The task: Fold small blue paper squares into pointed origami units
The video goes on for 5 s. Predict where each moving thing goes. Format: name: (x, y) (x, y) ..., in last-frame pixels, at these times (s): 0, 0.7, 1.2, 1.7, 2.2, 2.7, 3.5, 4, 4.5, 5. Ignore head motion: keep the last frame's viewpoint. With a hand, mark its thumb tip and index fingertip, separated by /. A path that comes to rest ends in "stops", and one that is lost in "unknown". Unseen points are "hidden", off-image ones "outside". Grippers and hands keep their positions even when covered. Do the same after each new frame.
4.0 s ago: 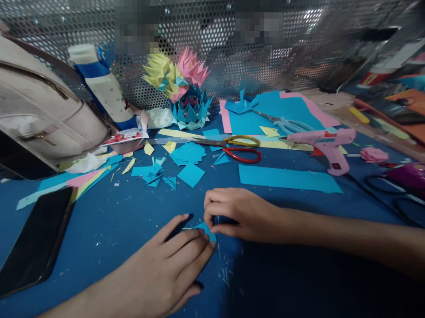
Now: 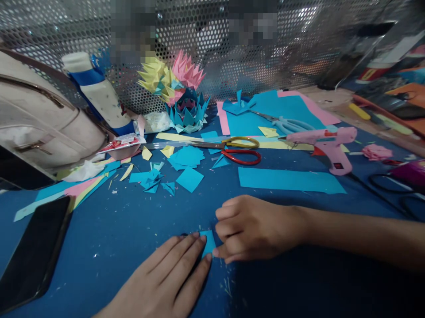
small folded blue paper: (207, 242) (206, 248) (204, 252) (200, 243) (202, 248) (204, 247) (202, 244) (204, 247) (208, 246) (206, 249)
left hand: (193, 290)/(210, 258) (194, 240)/(202, 231) (197, 240)/(196, 240) (192, 238)/(191, 235) (189, 240)/(188, 251) (191, 253)/(202, 253) (192, 286)/(201, 256) (191, 277)/(195, 264) (193, 266)/(203, 253) (196, 263)/(203, 257)
right hand: (226, 264)/(220, 255) (212, 241)/(217, 237) (209, 241)/(208, 237) (210, 233)/(209, 234) (210, 236)/(207, 238) (212, 242)/(208, 241) (226, 243)/(220, 238) (211, 243)/(214, 229) (209, 236)/(214, 236) (213, 237)/(212, 243)

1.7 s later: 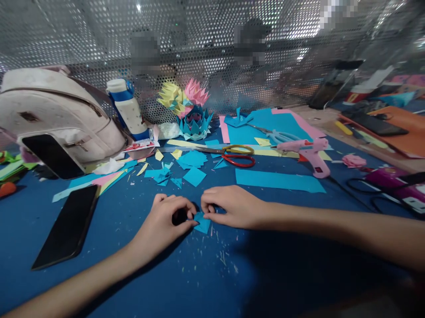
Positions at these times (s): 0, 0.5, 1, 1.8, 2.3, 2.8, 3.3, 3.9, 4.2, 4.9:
left hand: (196, 219)/(195, 216) (194, 218)/(193, 226) (196, 222)/(203, 228) (195, 251)/(202, 232) (195, 239)/(198, 235) (196, 234)/(204, 229) (199, 228)/(204, 229) (196, 234)/(210, 232) (204, 237)/(205, 235) (205, 242)/(212, 234)
right hand: (210, 215)/(209, 216) (210, 216)/(208, 218) (212, 220)/(209, 221) (222, 222)/(218, 219) (211, 220)/(213, 213) (209, 217)/(213, 218) (213, 217)/(212, 222) (211, 223)/(213, 222) (210, 219)/(210, 219) (212, 222)/(213, 222)

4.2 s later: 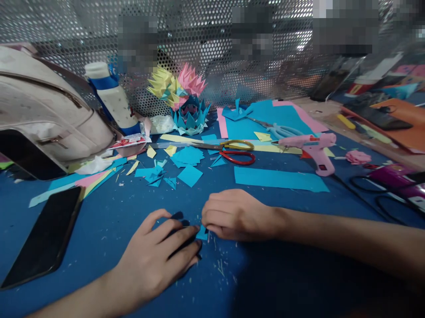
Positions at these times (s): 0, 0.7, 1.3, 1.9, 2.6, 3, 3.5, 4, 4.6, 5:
left hand: (199, 248)/(201, 244) (201, 254)/(209, 242) (198, 250)/(207, 239) (196, 253)/(206, 241) (203, 262)/(204, 241) (202, 268)/(203, 243) (203, 278)/(202, 249) (207, 287)/(203, 250) (204, 275)/(208, 249) (197, 243)/(202, 240)
right hand: (207, 225)/(207, 225) (209, 228)/(210, 228) (205, 231)/(202, 228) (208, 226)/(209, 228) (209, 227)/(210, 229) (213, 228)/(211, 228) (216, 226)/(211, 229) (216, 226)/(212, 230) (215, 232)/(218, 230) (210, 237)/(212, 232)

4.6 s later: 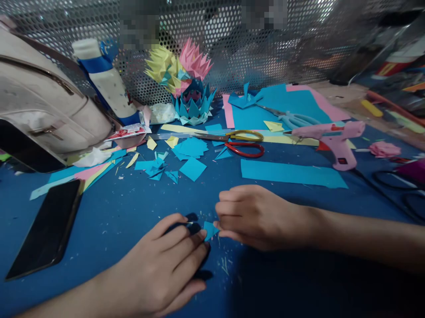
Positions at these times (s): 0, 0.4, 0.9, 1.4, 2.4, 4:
small folded blue paper: (211, 231) (209, 234) (208, 230) (206, 240) (203, 238) (148, 164)
left hand: (208, 279)/(212, 249) (200, 243)/(206, 238) (202, 232)/(202, 231) (202, 229)/(204, 237) (207, 236)/(199, 241) (138, 162)/(135, 165)
right hand: (220, 232)/(223, 229) (215, 235)/(217, 230) (214, 226)/(216, 227) (208, 244)/(208, 237) (205, 234)/(207, 237) (231, 287)/(208, 267)

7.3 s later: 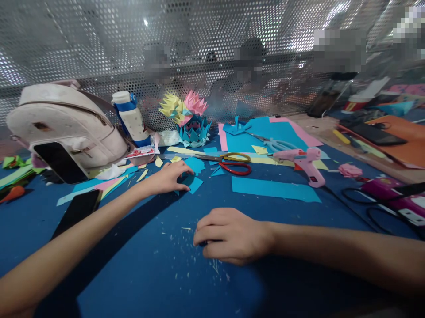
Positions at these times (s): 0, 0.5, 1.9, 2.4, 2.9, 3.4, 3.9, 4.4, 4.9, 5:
small blue paper square: (195, 185) (195, 185) (205, 223) (201, 218) (200, 218) (201, 220) (199, 221) (206, 221) stops
left hand: (190, 183)/(192, 174) (191, 183)/(192, 175) (190, 221)/(202, 222) (184, 229)/(198, 227) (182, 230)/(198, 227) (186, 232)/(199, 228) (185, 235)/(196, 228) (200, 250)/(207, 226) (197, 240)/(201, 225) (199, 231)/(199, 221)
right hand: (209, 257)/(207, 254) (210, 256)/(208, 255) (211, 216)/(207, 219) (210, 223)/(207, 221) (211, 220)/(210, 223) (210, 223)/(210, 223) (203, 234)/(194, 217) (212, 228)/(219, 226) (201, 235)/(209, 220) (201, 236)/(206, 218)

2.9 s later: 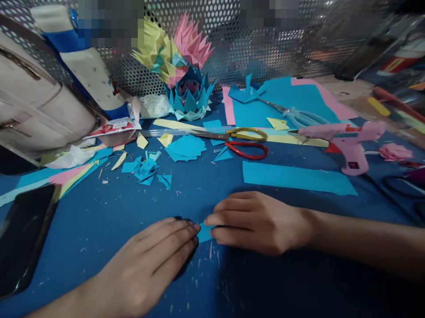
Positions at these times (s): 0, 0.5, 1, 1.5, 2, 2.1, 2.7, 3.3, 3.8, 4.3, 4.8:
small blue paper square: (205, 232) (205, 233) (203, 234) (212, 230) (208, 232) (212, 233) (206, 228) (198, 242) (198, 234) (202, 241) (202, 238)
left hand: (178, 256)/(200, 242) (183, 255)/(201, 242) (182, 265)/(197, 243) (205, 282)/(213, 240) (200, 266)/(205, 242) (203, 253)/(202, 233) (200, 223)/(196, 230) (191, 224)/(189, 230) (188, 226)/(195, 217) (178, 251)/(198, 241) (175, 255)/(197, 246)
right hand: (221, 238)/(217, 234) (220, 241)/(217, 235) (208, 251)/(194, 227) (221, 240)/(228, 234) (206, 254)/(215, 225) (206, 260)/(210, 223) (207, 238)/(211, 225) (207, 245)/(221, 242) (209, 228)/(218, 227) (220, 239)/(204, 239) (222, 237)/(208, 236)

